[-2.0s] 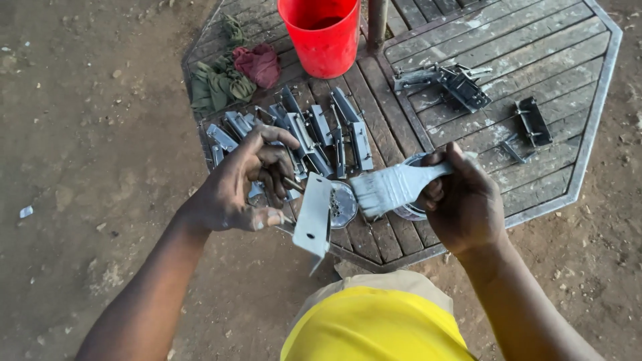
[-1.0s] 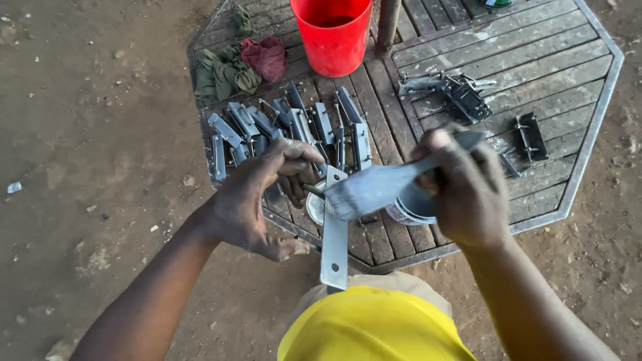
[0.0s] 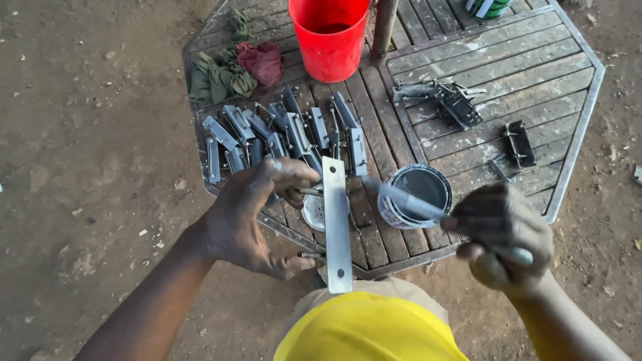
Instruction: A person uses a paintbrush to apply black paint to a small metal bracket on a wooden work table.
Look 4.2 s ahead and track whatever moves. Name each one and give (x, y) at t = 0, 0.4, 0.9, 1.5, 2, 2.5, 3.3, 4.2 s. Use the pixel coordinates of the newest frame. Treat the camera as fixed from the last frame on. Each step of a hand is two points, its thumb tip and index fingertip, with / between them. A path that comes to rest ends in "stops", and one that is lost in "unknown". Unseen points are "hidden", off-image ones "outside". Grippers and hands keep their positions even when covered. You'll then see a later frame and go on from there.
paintbrush coated in grey paint: (421, 208) (427, 165) (410, 177) (446, 160) (466, 198) (463, 132) (441, 178) (429, 182)
grey angle bracket with long bolts: (337, 226) (350, 220) (364, 213) (377, 209) (383, 203) (392, 196) (380, 197) (327, 219)
left hand: (307, 265)/(278, 158) (334, 265)/(335, 202) (355, 265)/(349, 221) (372, 256)/(364, 221) (371, 249)/(372, 208) (383, 241)/(399, 213) (385, 245)/(370, 204) (341, 253)/(314, 212)
right hand: (469, 246)/(456, 236) (494, 157)/(466, 168) (458, 161)/(438, 170) (491, 164)/(473, 162) (516, 198)/(489, 211) (512, 129)/(483, 134) (448, 193)/(448, 190) (349, 222)/(358, 221)

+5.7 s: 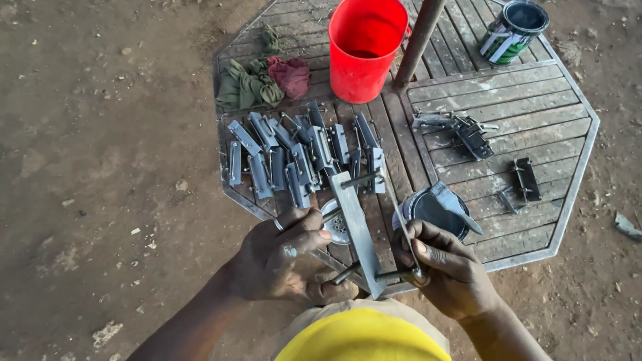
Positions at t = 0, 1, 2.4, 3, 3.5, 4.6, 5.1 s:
grey angle bracket with long bolts: (357, 234) (356, 242) (332, 264) (302, 273) (299, 270) (331, 263) (339, 266)
narrow metal strip with bolts: (403, 233) (356, 236) (316, 266) (287, 272) (288, 273) (320, 265) (329, 266)
left hand: (342, 289)/(319, 237) (352, 292)/(339, 242) (313, 267)/(336, 258) (283, 272)/(296, 262) (281, 269)/(288, 268) (316, 254)/(324, 252) (328, 252)/(335, 253)
right hand: (419, 251)/(410, 241) (364, 256)/(352, 246) (349, 259)/(317, 289) (346, 238)/(344, 220) (356, 222)/(354, 224) (356, 239)/(358, 232) (365, 218)/(370, 237)

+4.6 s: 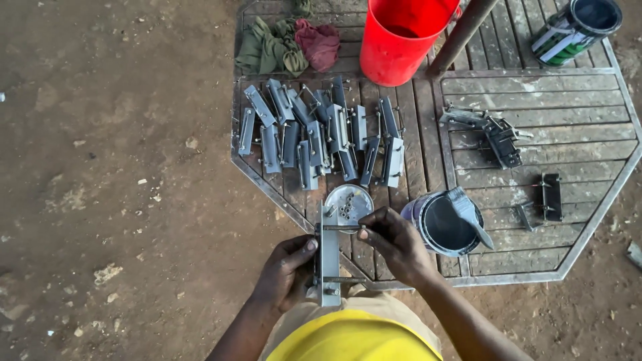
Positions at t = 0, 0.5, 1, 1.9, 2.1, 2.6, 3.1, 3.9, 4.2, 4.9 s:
grey angle bracket with long bolts: (330, 255) (338, 260) (348, 255) (353, 254) (356, 251) (360, 252) (358, 247) (343, 252) (331, 249) (344, 237)
narrow metal strip with bolts: (319, 255) (328, 258) (337, 252) (343, 251) (346, 249) (350, 249) (347, 245) (333, 250) (319, 247) (333, 236)
left hand: (316, 243)/(325, 242) (329, 244)/(336, 246) (335, 237)/(343, 243) (343, 239)/(349, 238) (346, 233)/(352, 236) (351, 235)/(359, 236) (349, 231)/(355, 233) (336, 240)/(341, 243) (321, 235)/(328, 242) (332, 227)/(338, 228)
right hand: (361, 236)/(364, 228) (374, 216)/(375, 235) (390, 238)/(389, 230) (395, 234)/(393, 235) (412, 213)/(407, 251) (402, 228)/(393, 239) (398, 219)/(387, 216) (390, 208)/(383, 247) (367, 265)/(358, 252) (386, 264)/(374, 244)

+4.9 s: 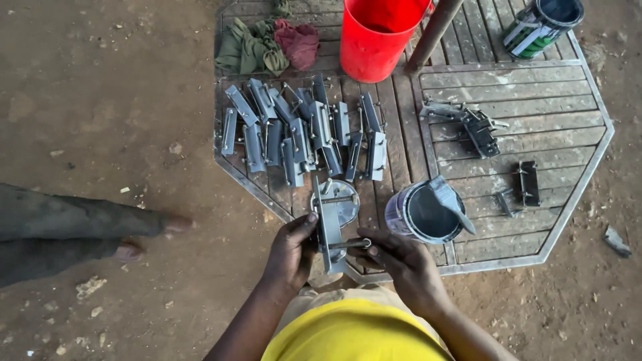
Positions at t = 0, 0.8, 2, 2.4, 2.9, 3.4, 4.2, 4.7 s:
grey angle bracket with long bolts: (329, 227) (358, 230) (360, 228) (360, 231) (362, 234) (363, 228) (372, 222) (392, 226)
narrow metal strip with bolts: (318, 227) (345, 230) (348, 228) (348, 231) (350, 234) (351, 227) (359, 223) (380, 227)
left hand: (316, 218)/(323, 218) (344, 217)/(352, 215) (346, 216)/(351, 218) (346, 219)/(354, 221) (347, 223)/(355, 226) (349, 217)/(356, 217) (356, 211)/(365, 208) (378, 215)/(380, 217)
right hand: (370, 249)/(358, 231) (403, 258)/(398, 247) (409, 244)/(412, 254) (405, 249)/(401, 263) (410, 250)/(408, 281) (411, 255)/(395, 244) (423, 244)/(415, 240) (444, 229)/(431, 257)

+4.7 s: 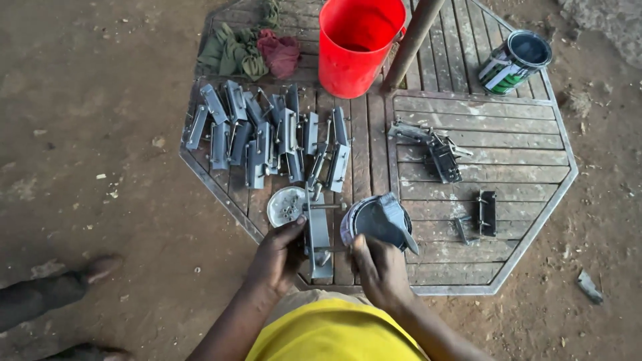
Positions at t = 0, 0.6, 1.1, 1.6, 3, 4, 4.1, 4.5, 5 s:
grey angle bracket with long bolts: (319, 233) (342, 239) (343, 243) (318, 261) (197, 228) (235, 219) (238, 220) stops
narrow metal strip with bolts: (307, 233) (330, 240) (332, 245) (308, 264) hidden hidden hidden hidden hidden
left hand: (305, 220)/(309, 222) (324, 228)/(331, 231) (327, 230)/(332, 234) (302, 249)/(310, 250) (200, 225)/(197, 223) (229, 226)/(227, 212) (233, 228)/(230, 212) (232, 230)/(232, 211) (230, 232)/(228, 214)
right hand: (359, 239)/(351, 267) (429, 208)/(425, 200) (377, 240)/(382, 273) (335, 241)/(332, 252) (249, 216)/(246, 205) (271, 205)/(274, 193) (274, 205)/(276, 193) (280, 193)/(277, 208) (279, 219)/(267, 195)

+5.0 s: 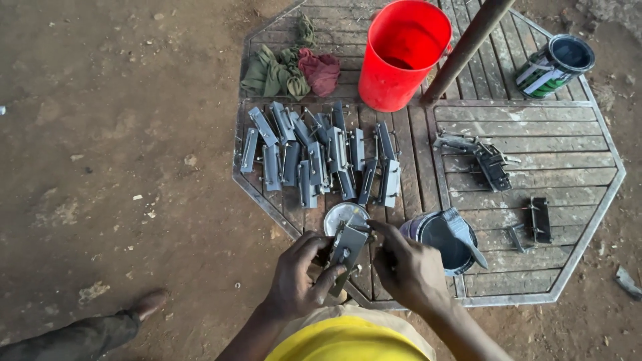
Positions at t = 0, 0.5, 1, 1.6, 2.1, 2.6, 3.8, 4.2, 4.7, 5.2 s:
grey angle bracket with long bolts: (346, 257) (352, 259) (351, 254) (351, 253) (352, 256) (344, 244) (350, 251) (348, 249) (343, 242) (342, 237)
left hand: (343, 266)/(333, 247) (348, 266)/(342, 244) (348, 262)/(343, 242) (347, 260)/(344, 236) (348, 263)/(345, 241) (340, 251)/(340, 242) (346, 248)/(341, 259) (343, 247)/(342, 247) (338, 238)/(336, 239) (338, 234)/(335, 234)
right hand: (379, 248)/(368, 226) (380, 236)/(379, 238) (386, 228)/(382, 223) (380, 232)/(377, 233) (382, 229)/(381, 236) (383, 273)/(383, 267) (387, 280)/(385, 272) (389, 283)/(378, 271) (376, 272)/(370, 265) (378, 267)/(374, 261)

